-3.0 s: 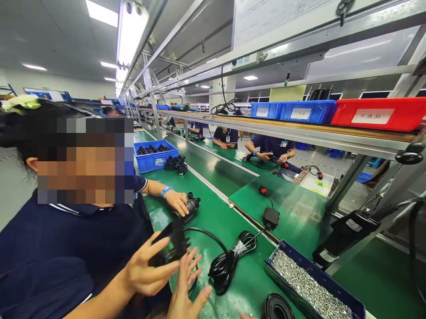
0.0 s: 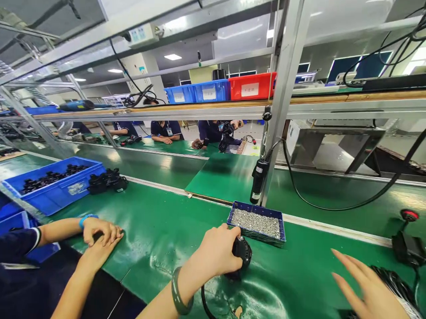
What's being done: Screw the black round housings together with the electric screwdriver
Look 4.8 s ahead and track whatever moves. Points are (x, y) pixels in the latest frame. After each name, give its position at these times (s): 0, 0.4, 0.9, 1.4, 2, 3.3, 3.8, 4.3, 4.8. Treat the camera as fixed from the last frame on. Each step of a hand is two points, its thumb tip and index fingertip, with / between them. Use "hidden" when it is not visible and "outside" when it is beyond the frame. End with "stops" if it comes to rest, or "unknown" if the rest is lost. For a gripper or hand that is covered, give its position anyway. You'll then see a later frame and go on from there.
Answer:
black round pump housing: (239, 255) (235, 246) (239, 243) stops
left hand: (236, 260)/(238, 242) (244, 222)/(240, 230) (244, 226)/(246, 224) (240, 211)/(245, 211) (224, 243)/(227, 244) (224, 245)/(230, 244) (214, 223)/(221, 217) (244, 225)/(243, 226) (242, 216)/(244, 209)
right hand: (335, 274)/(330, 249) (239, 260)/(239, 226) (255, 220)/(252, 222) (259, 223)/(257, 226) (258, 243)/(260, 244) (258, 219)/(255, 222) (263, 224)/(262, 229) (254, 222)/(250, 224) (250, 229)/(247, 233)

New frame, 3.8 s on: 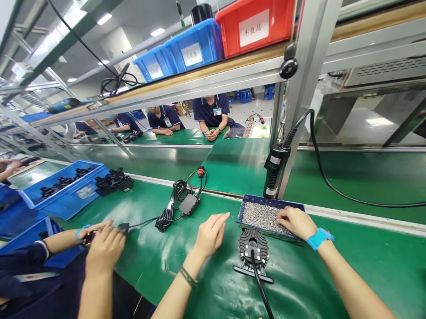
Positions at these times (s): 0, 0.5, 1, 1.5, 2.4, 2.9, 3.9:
black electric screwdriver: (276, 168) (276, 168) (276, 168) (276, 168) (276, 168) (276, 168) (293, 209)
left hand: (222, 223)/(230, 215) (257, 220)/(256, 221) (255, 211)/(256, 202) (243, 210)/(241, 212) (239, 231)/(244, 234) (253, 296)/(237, 231) (264, 279)/(250, 238)
right hand: (279, 218)/(279, 224) (270, 225)/(265, 224) (265, 234)/(262, 238) (269, 256)/(263, 237) (265, 246)/(256, 231) (275, 191)/(291, 169) (364, 210)/(247, 204)

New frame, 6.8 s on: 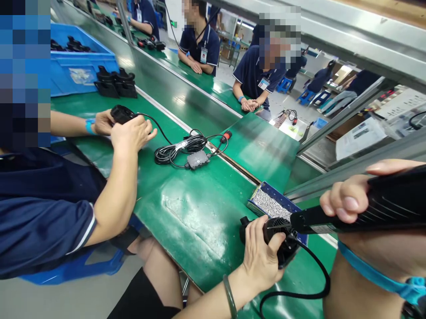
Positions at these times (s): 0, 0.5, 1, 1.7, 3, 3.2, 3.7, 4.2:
black round pump housing: (276, 239) (275, 239) (281, 231) (278, 233) (271, 233) (261, 228) (282, 245) (283, 286)
left hand: (288, 252)/(283, 233) (284, 248)/(283, 233) (289, 242)/(280, 223) (275, 244)/(291, 223) (197, 180)/(214, 181) (190, 199)/(200, 189) (282, 226)/(272, 198) (285, 231)/(276, 223)

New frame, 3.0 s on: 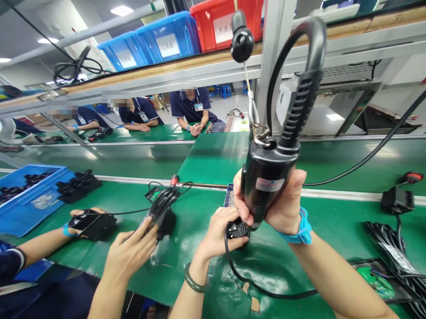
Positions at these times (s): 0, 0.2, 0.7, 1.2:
black round pump housing: (238, 229) (239, 227) (229, 238) (250, 270)
black electric screwdriver: (265, 180) (279, 161) (249, 162) (249, 162)
left hand: (149, 230)/(168, 220) (163, 246)/(172, 230) (223, 223)/(215, 203) (225, 226)/(231, 220)
right hand: (304, 163)/(235, 191) (304, 139)/(250, 158) (262, 215)/(262, 194) (263, 258)/(247, 289)

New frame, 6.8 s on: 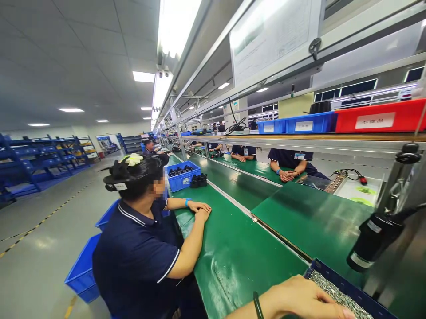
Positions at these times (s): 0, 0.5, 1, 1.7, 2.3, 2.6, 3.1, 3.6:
left hand: (352, 316)/(340, 318) (335, 313)/(332, 311) (327, 304)/(326, 297) (320, 273)/(327, 276) outside outside (305, 277)/(317, 285) (321, 291)/(332, 300)

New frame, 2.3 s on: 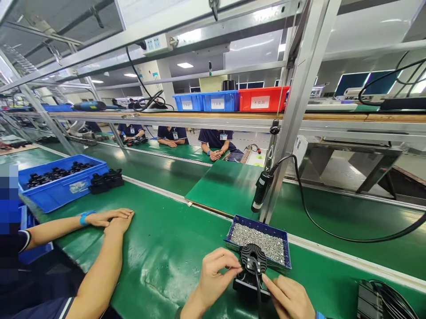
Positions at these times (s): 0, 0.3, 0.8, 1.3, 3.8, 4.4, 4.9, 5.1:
black electric screwdriver: (262, 191) (262, 191) (262, 191) (262, 191) (262, 191) (258, 196) (311, 217) (299, 215)
left hand: (241, 266)/(240, 271) (241, 267)/(244, 270) (230, 237)/(238, 237) (241, 239)/(247, 240) (225, 260)/(226, 242) (262, 295)/(249, 258) (264, 298)/(252, 260) (264, 297)/(252, 260)
right hand: (275, 293)/(263, 276) (275, 276)/(268, 259) (264, 248)/(264, 250) (271, 237)/(266, 236) (267, 219)/(265, 210) (248, 198)/(256, 190) (372, 204)/(290, 200) (346, 208)/(276, 205)

